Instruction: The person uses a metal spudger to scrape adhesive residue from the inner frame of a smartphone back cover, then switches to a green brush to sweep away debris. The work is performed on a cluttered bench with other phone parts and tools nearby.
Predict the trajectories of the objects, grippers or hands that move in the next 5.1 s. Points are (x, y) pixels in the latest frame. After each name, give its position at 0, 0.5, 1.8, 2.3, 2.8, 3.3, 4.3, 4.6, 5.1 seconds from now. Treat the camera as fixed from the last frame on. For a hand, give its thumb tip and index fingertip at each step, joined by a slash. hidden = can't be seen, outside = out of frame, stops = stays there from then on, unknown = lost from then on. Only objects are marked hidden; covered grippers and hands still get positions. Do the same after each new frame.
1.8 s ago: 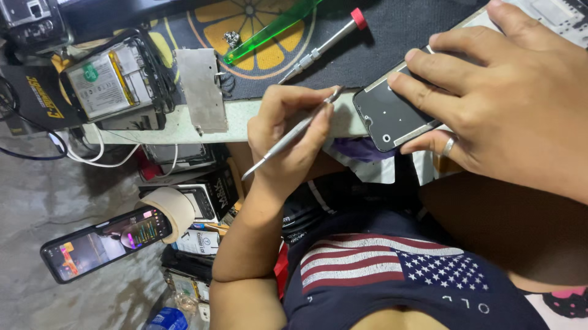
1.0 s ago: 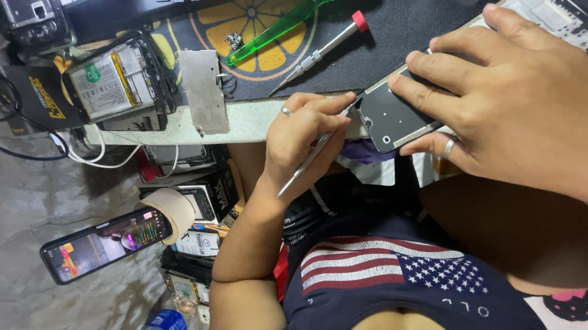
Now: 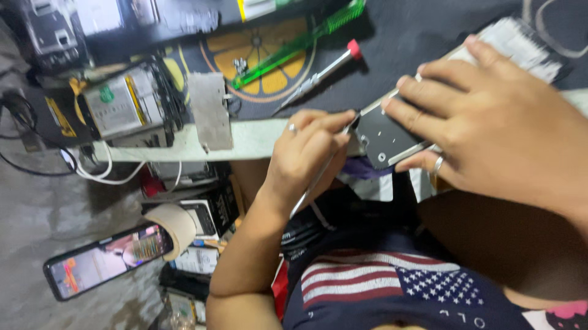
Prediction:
metal spudger: (324, 165) (330, 169) (329, 172) (323, 172) (326, 166) (330, 162) (341, 150) (327, 162) (324, 162)
left hand: (346, 140)/(340, 139) (349, 139)/(342, 137) (349, 152)/(346, 140) (344, 147)/(339, 142) (349, 143)/(344, 138) (354, 144)/(350, 134) (365, 131)/(359, 125) (358, 133)/(350, 131) (352, 133)/(344, 132)
right hand: (411, 166)/(392, 98) (409, 163)/(389, 91) (411, 162)/(393, 96) (413, 164)/(393, 100) (412, 166)/(393, 101) (412, 166)/(393, 100) (409, 166)/(394, 100) (418, 166)/(407, 104) (432, 156)/(403, 109)

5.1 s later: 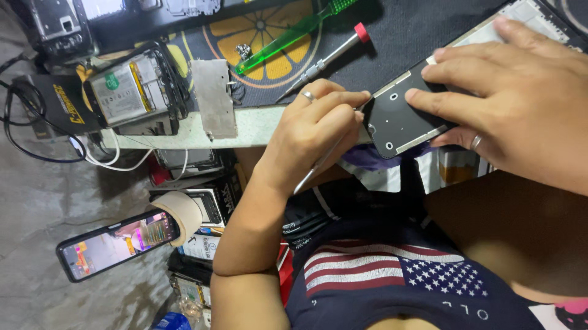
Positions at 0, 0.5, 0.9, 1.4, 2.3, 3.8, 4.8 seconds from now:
metal spudger: (332, 147) (327, 147) (365, 124) (323, 138) (317, 143) (349, 132) (333, 145)
smartphone frame with black and silver panels: (473, 72) (471, 71) (474, 72) (474, 78) (471, 74) (455, 91) (439, 90)
left hand: (360, 117)/(352, 115) (355, 118)/(351, 114) (386, 100)/(388, 91) (362, 117)/(347, 115) (350, 125)/(338, 123) (381, 106)/(372, 106) (358, 124)/(348, 123)
right hand: (445, 142)/(415, 92) (447, 126)/(417, 88) (444, 132)/(413, 90) (442, 134)/(415, 93) (444, 136)/(416, 92) (457, 138)/(404, 102) (444, 149)/(394, 107)

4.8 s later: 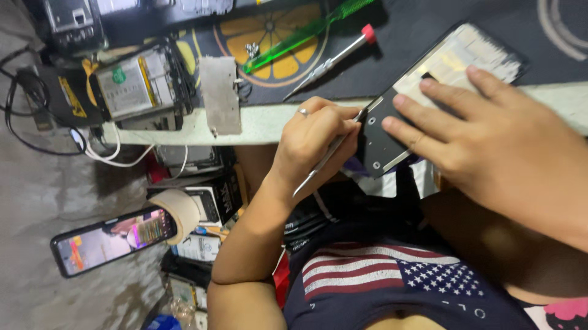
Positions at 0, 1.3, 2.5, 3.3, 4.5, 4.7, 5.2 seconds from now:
metal spudger: (332, 150) (310, 176) (328, 182) (325, 176) (333, 172) (329, 179) (331, 173)
left hand: (357, 130)/(347, 129) (332, 154)/(329, 146) (342, 155)/(341, 143) (346, 150)/(343, 143) (355, 144)/(347, 145) stops
right hand: (442, 157)/(393, 115) (430, 150)/(396, 116) (430, 141)/(397, 114) stops

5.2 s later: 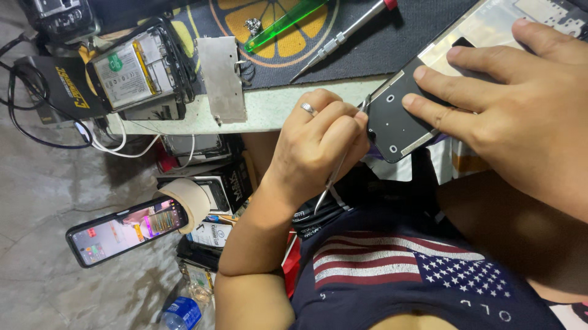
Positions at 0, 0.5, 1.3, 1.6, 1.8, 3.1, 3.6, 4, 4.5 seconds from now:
metal spudger: (343, 156) (348, 148) (390, 98) (356, 130) (365, 95) (324, 148) (324, 144) (337, 135) (320, 152)
left hand: (365, 126)/(358, 125) (372, 122)/(367, 116) (416, 66)/(407, 69) (390, 91)/(385, 91) (392, 61)/(397, 44) (351, 130)/(346, 124) (346, 117)/(346, 105) (353, 118)/(350, 110) (349, 130)/(344, 124)
right hand: (458, 118)/(416, 87) (462, 119)/(415, 89) (465, 124)/(428, 90) (461, 122)/(417, 88) stops

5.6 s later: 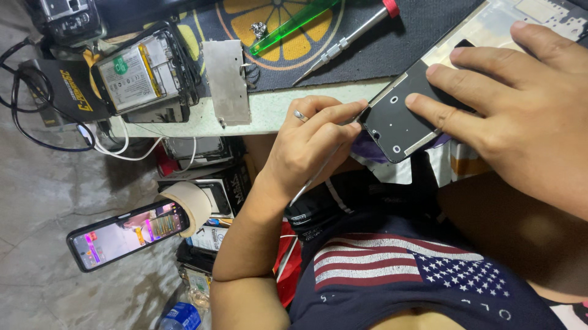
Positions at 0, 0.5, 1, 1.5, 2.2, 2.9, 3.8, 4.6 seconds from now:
metal spudger: (331, 156) (357, 142) (367, 130) (357, 141) (405, 92) (443, 56) (395, 108) (452, 51)
smartphone frame with black and silver panels: (468, 63) (468, 62) (464, 64) (465, 67) (468, 75) (477, 67) (483, 75) (477, 75)
left hand: (355, 135)/(352, 129) (380, 116)/(382, 104) (382, 113)/(386, 96) (379, 120)/(382, 104) (433, 70)/(444, 45) (465, 32)/(492, 0) (414, 92)/(425, 70) (476, 28)/outside
right hand: (462, 126)/(418, 92) (462, 125)/(415, 91) (466, 123)/(414, 90) (460, 122)/(414, 94) (459, 145)/(436, 91) (442, 135)/(450, 76) (450, 137)/(460, 96) (445, 139)/(455, 99)

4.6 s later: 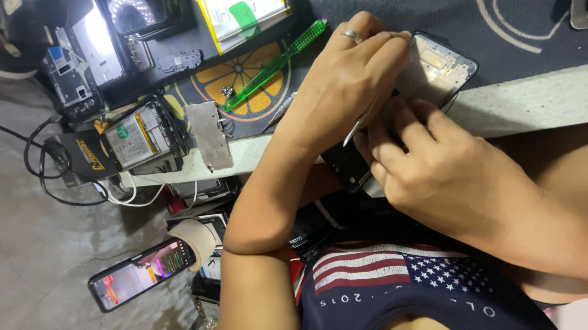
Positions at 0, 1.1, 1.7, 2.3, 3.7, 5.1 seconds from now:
metal spudger: (377, 94) (322, 163) (324, 156) (293, 167) (289, 183) (358, 118)
smartphone frame with black and silver panels: (400, 111) (394, 107) (391, 110) (390, 107) (394, 104) (384, 125)
left hand: (392, 74)/(402, 50) (337, 144)/(338, 130) (345, 133)/(342, 121) (323, 147)/(312, 142) (316, 163)/(308, 160) (379, 92)/(378, 84)
right hand: (385, 167)/(387, 132) (395, 164)/(368, 120) (395, 167)/(370, 124) (396, 161)/(361, 126) (400, 160)/(364, 125) (396, 182)/(379, 140)

